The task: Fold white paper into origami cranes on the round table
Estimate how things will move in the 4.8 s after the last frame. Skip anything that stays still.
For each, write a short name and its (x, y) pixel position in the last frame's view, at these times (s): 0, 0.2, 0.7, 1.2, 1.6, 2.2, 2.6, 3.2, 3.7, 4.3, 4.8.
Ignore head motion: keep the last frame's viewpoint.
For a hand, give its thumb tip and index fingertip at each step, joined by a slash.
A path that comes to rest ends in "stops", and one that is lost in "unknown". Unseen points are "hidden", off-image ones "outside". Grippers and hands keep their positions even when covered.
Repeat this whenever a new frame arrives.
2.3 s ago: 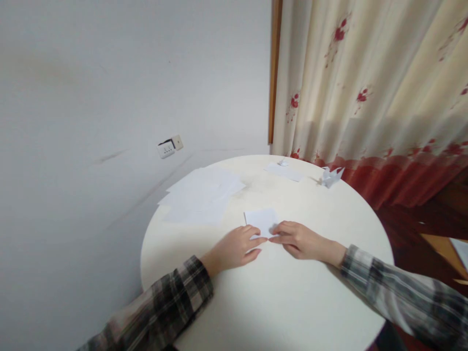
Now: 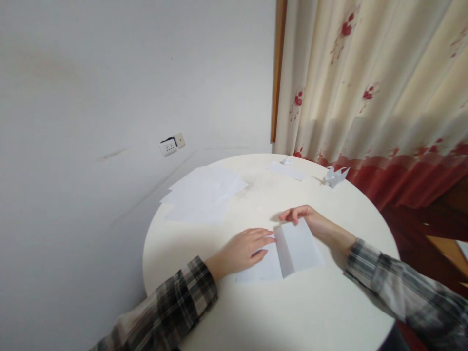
folded white origami paper: (282, 253) (283, 254) (279, 231) (274, 229) (273, 230) (274, 228) (275, 229) (275, 229) (277, 230) (281, 234) (285, 235)
left hand: (267, 251)/(279, 243) (267, 249)/(283, 243) (277, 240)/(279, 224) (270, 231)/(273, 220) (271, 230)/(277, 220) (270, 230)/(276, 220) (271, 230)/(277, 220) (271, 229)/(278, 220) (277, 233)/(276, 222) (278, 238)/(277, 228) (279, 237)/(285, 225)
right hand: (291, 225)/(297, 225) (293, 212)/(291, 221) (291, 219)/(285, 206) (288, 241)/(277, 239) (288, 244)/(277, 240) (289, 242)/(278, 241) (290, 243)/(278, 241) (291, 244)/(278, 242) (289, 228)/(279, 227) (302, 235)/(291, 233) (317, 242)/(305, 233)

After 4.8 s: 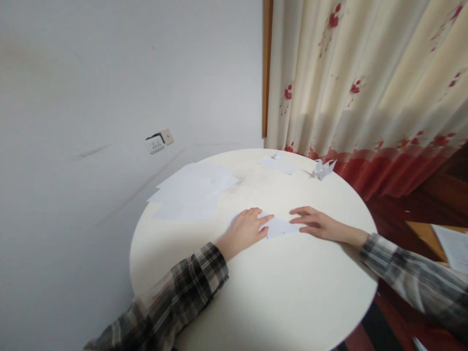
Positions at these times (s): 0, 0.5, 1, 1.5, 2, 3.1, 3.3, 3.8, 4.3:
folded white origami paper: (271, 226) (272, 227) (272, 224) (273, 227) (259, 219) (270, 226) (271, 227) (272, 226) (255, 205)
left hand: (266, 229)/(272, 216) (267, 229)/(278, 220) (266, 227)/(276, 219) (267, 229)/(278, 221) (255, 222)/(265, 214) (267, 228)/(269, 227) (268, 229)/(271, 226) (268, 229)/(276, 223) (271, 233)/(265, 226)
right hand: (302, 231)/(290, 223) (295, 228)/(283, 223) (299, 230)/(286, 229) (319, 246)/(304, 243) (282, 228)/(273, 219) (273, 219)/(266, 217) (272, 216)/(265, 215) (272, 205)/(266, 207) (274, 202)/(269, 198)

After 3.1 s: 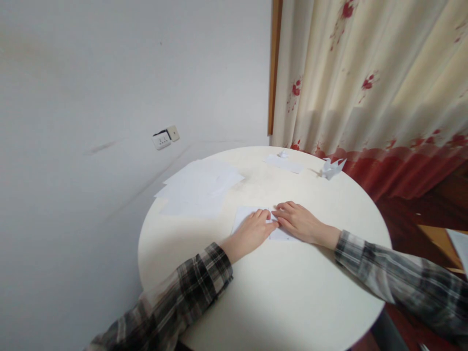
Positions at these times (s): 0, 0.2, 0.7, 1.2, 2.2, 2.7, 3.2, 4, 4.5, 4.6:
folded white origami paper: (276, 227) (277, 228) (278, 227) (261, 205) (271, 223) (276, 220) (267, 219) stops
left hand: (273, 229)/(274, 228) (274, 230)/(277, 227) (274, 230)/(282, 224) (277, 234)/(271, 227) (255, 221)/(262, 212) (267, 225)/(269, 212) (265, 225)/(268, 213) (265, 224)/(269, 212) (269, 225)/(269, 211) (268, 226)/(269, 211)
right hand: (279, 220)/(272, 217) (278, 217)/(271, 215) (279, 206)/(272, 207) (280, 203)/(276, 198) (285, 199)/(286, 192) (283, 208)/(287, 205) (280, 229)/(272, 230) (279, 235)/(268, 230) (282, 235)/(267, 233) (283, 235)/(267, 233)

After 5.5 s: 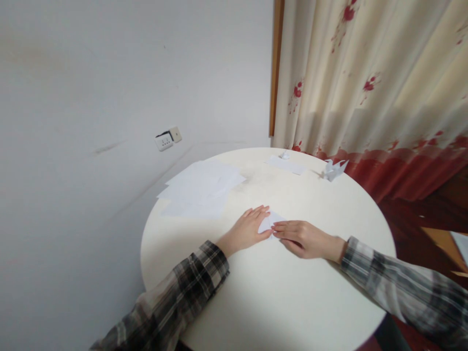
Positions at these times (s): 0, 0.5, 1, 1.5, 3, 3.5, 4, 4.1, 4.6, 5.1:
folded white origami paper: (269, 222) (271, 225) (273, 230) (280, 231) (278, 233) (289, 239) (290, 237) (289, 237) (281, 233) (277, 240)
left hand: (271, 232)/(272, 216) (270, 235)/(272, 216) (268, 236)/(274, 218) (273, 236)/(278, 218) (271, 239)/(279, 231) (282, 248)/(290, 240) (282, 247)/(291, 239) (281, 247)/(290, 239) (277, 238)/(268, 211) (279, 227)/(273, 219)
right hand: (285, 243)/(271, 239) (284, 226)/(275, 224) (287, 227)/(276, 224) (315, 240)/(300, 236) (282, 225)/(286, 226) (275, 218)/(281, 216) (274, 212)/(281, 213) (275, 213)/(281, 216) (275, 228)/(278, 219) (274, 223)/(279, 221)

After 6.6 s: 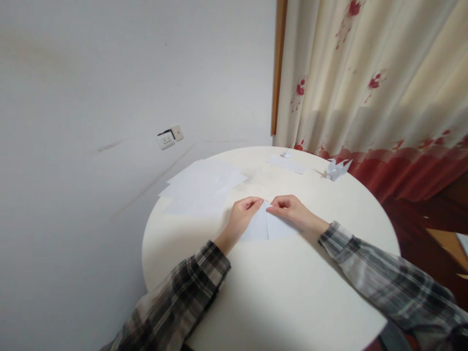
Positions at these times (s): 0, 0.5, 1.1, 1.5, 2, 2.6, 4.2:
folded white origami paper: (266, 223) (265, 226) (266, 198) (265, 199) (265, 201) (265, 202) (256, 199)
left hand: (263, 202)/(265, 205) (266, 205)/(264, 210) (254, 208)/(253, 185) (256, 209)/(254, 186) stops
right hand: (268, 211)/(274, 215) (267, 228)/(267, 222) (272, 204)/(270, 193) (272, 204)/(270, 194) (272, 204)/(268, 197) (272, 205)/(269, 201) (264, 209)/(258, 188)

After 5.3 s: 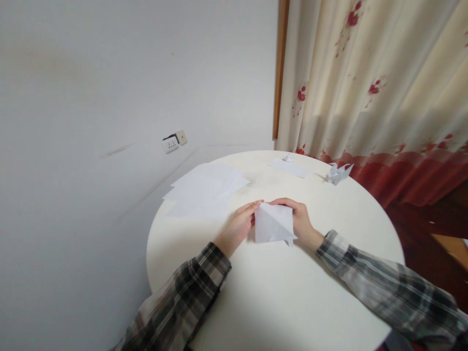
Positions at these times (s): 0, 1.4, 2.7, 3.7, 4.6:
folded white origami paper: (273, 223) (269, 230) (264, 230) (267, 232) (262, 228)
left hand: (261, 203)/(265, 204) (263, 207)/(268, 213) (262, 213)/(259, 218) (258, 220)/(270, 212) (249, 223)/(256, 220)
right hand: (274, 214)/(271, 207) (275, 211)/(275, 206) (270, 217)/(275, 219) (272, 219)/(265, 218) (279, 225)/(268, 220)

